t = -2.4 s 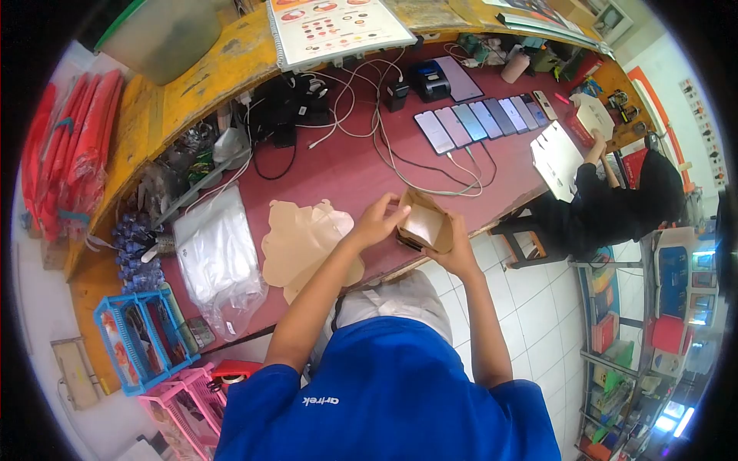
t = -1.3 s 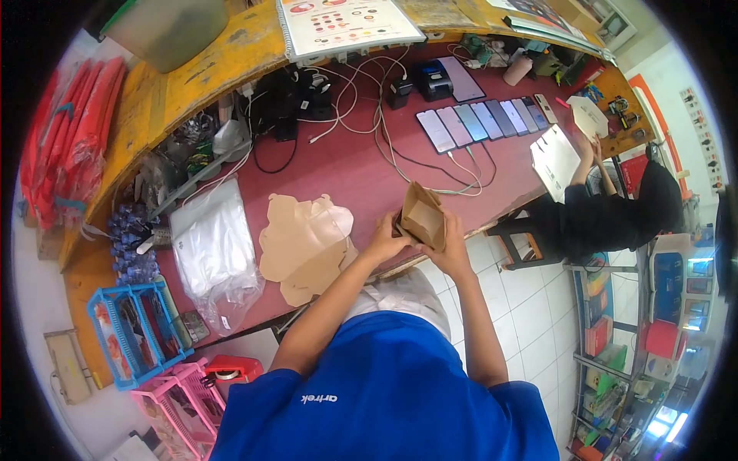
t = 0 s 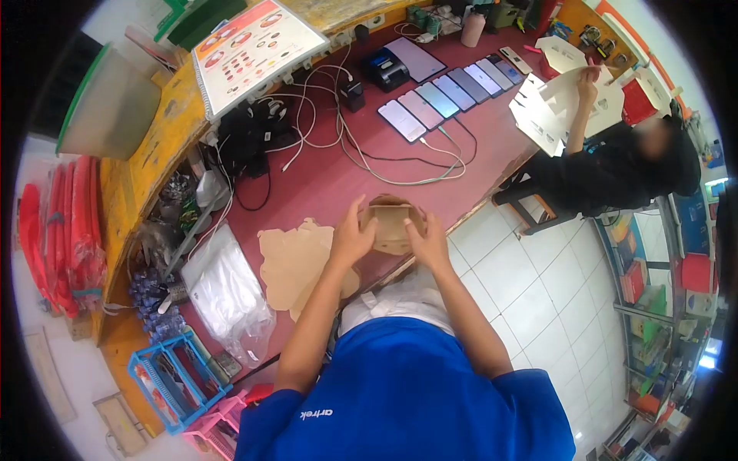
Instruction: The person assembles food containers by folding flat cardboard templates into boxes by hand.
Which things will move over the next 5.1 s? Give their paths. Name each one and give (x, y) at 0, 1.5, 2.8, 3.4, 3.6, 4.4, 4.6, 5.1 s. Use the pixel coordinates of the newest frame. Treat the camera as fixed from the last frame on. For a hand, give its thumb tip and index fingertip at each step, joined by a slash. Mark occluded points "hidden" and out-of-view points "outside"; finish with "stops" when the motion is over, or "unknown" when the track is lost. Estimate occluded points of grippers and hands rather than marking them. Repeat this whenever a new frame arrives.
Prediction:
left hand: (373, 221)/(366, 197) (370, 223)/(366, 211) (367, 226)/(363, 224) (312, 285)/(300, 266) (281, 306)/(261, 297) (276, 306)/(265, 306) (275, 305)/(269, 305) (269, 305)/(264, 292)
right hand: (410, 222)/(416, 212) (412, 225)/(417, 221) (410, 227)/(417, 225) (321, 267)/(316, 266) (324, 262)/(330, 247) (326, 272)/(325, 237) (326, 272)/(325, 238) (335, 283)/(339, 255)

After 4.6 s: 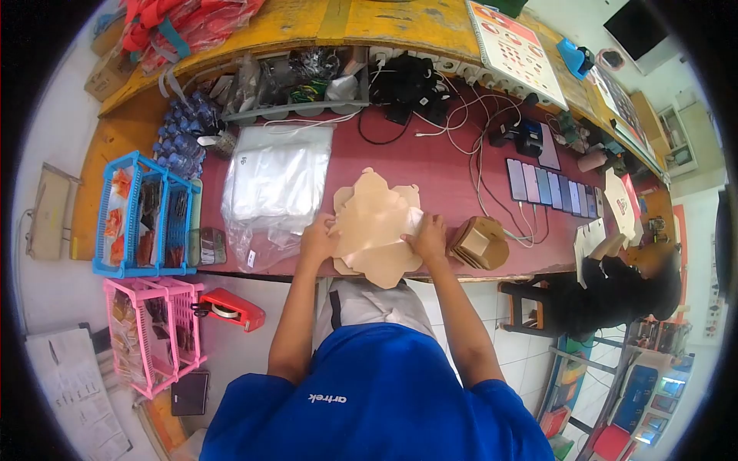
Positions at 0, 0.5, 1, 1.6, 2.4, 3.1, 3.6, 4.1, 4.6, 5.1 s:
flat brown cardboard template: (375, 229) (378, 227) (400, 236) (406, 262) (414, 266) (419, 251) (451, 215) (426, 226) (418, 240) (432, 243)
left hand: (338, 230)/(331, 225) (341, 224)/(341, 210) (358, 239)/(361, 219) (365, 243)/(372, 222) (368, 244)/(376, 211) (396, 244)/(411, 232) (368, 228)/(402, 199) (384, 242)/(391, 220) (405, 244)/(409, 225) (401, 237)/(405, 221)
right hand: (404, 238)/(426, 212) (416, 251)/(440, 233) (446, 234)/(447, 218) (463, 247)/(466, 225) (462, 272)/(466, 243) (466, 264)/(459, 237) (497, 246)/(483, 229) (527, 255)/(518, 225) (464, 251)/(465, 226) (487, 249)/(485, 228)

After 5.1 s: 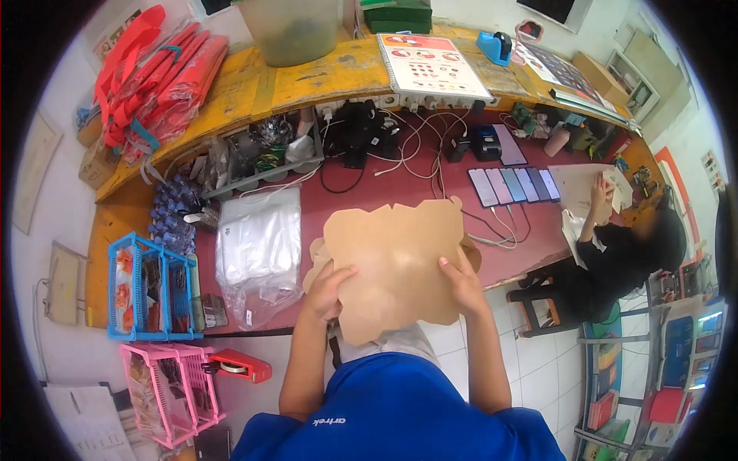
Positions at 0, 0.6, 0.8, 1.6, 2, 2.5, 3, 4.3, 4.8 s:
flat brown cardboard template: (392, 269) (383, 280) (364, 256) (356, 275) (357, 270) (353, 276) (330, 286) (353, 280) (355, 274)
left hand: (354, 268)/(358, 254) (343, 272)/(340, 247) (331, 264)/(322, 241) (365, 313)/(360, 299) (360, 288)/(353, 290) (328, 309)/(330, 297) (354, 319)/(360, 310) (360, 314)/(361, 299) (360, 288)/(348, 287)
right hand: (440, 259)/(438, 240) (429, 256)/(428, 234) (420, 263)/(426, 239) (387, 302)/(383, 296) (380, 283)/(387, 284) (396, 284)/(390, 280) (390, 284)/(385, 250) (388, 305)/(375, 296) (372, 283)/(383, 276)

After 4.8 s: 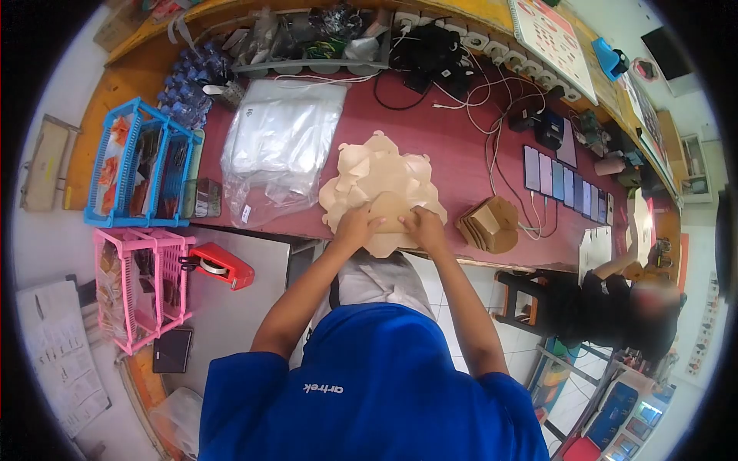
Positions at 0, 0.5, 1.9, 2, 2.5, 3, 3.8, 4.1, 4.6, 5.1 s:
flat brown cardboard template: (384, 202) (384, 203) (386, 204) (387, 203) (400, 201) (372, 226) (382, 212) (394, 203) (383, 200) (385, 191)
left hand: (384, 219)/(371, 212) (382, 228)/(372, 210) (379, 230)/(377, 225) (381, 222)/(376, 216) (382, 224)/(383, 214) (332, 197)/(328, 198) (345, 154)/(349, 160) (316, 159)/(317, 136) (372, 224)/(373, 218) (375, 205)/(367, 193)
right hand: (399, 218)/(411, 214) (403, 230)/(411, 218) (404, 230)/(413, 226) (404, 221)/(417, 221) (414, 241)/(415, 230) (445, 237)/(436, 214) (428, 254)/(412, 239) (418, 242)/(409, 220) (404, 229)/(404, 220) (400, 208)/(411, 204)

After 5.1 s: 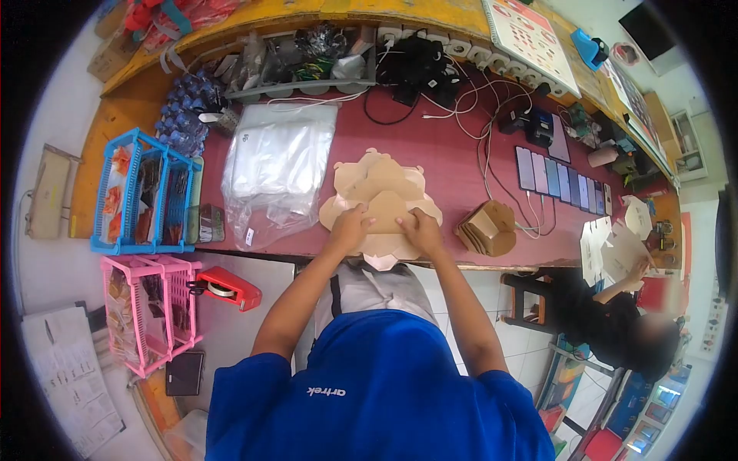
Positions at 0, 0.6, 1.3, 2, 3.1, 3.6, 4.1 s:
flat brown cardboard template: (382, 205) (384, 211) (425, 194) (436, 193) (442, 208) (438, 181) (446, 192)
left hand: (373, 220)/(365, 208) (371, 237)/(370, 229) (423, 255)/(431, 228) (385, 189)/(390, 167) (436, 229)/(432, 196) (395, 184)/(423, 166) (428, 214)/(433, 191)
right hand: (398, 221)/(408, 216) (408, 237)/(407, 232) (462, 226)/(461, 212) (425, 286)/(428, 256) (499, 242)/(498, 224) (462, 270)/(453, 251) (457, 272)/(477, 220)

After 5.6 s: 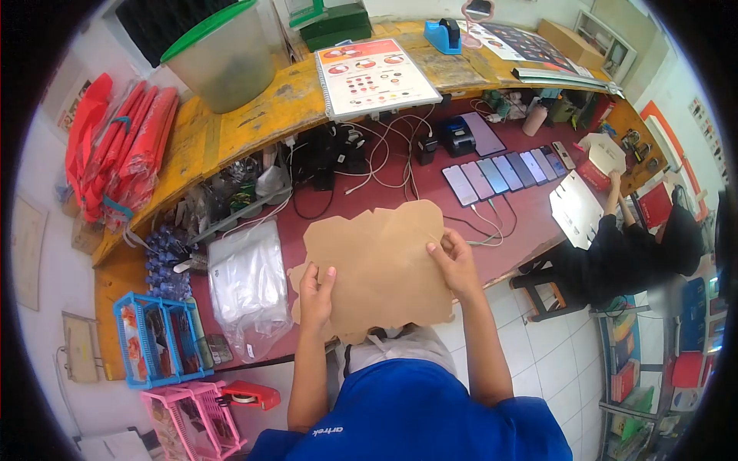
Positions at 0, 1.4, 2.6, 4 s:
flat brown cardboard template: (378, 271) (372, 225) (357, 248) (383, 294)
left hand: (331, 268)/(330, 256) (345, 245)/(347, 220) (375, 278)/(374, 247) (363, 244)/(362, 244)
right hand: (426, 250)/(429, 228) (386, 269)/(383, 242) (380, 270)/(380, 225) (380, 247)/(379, 247)

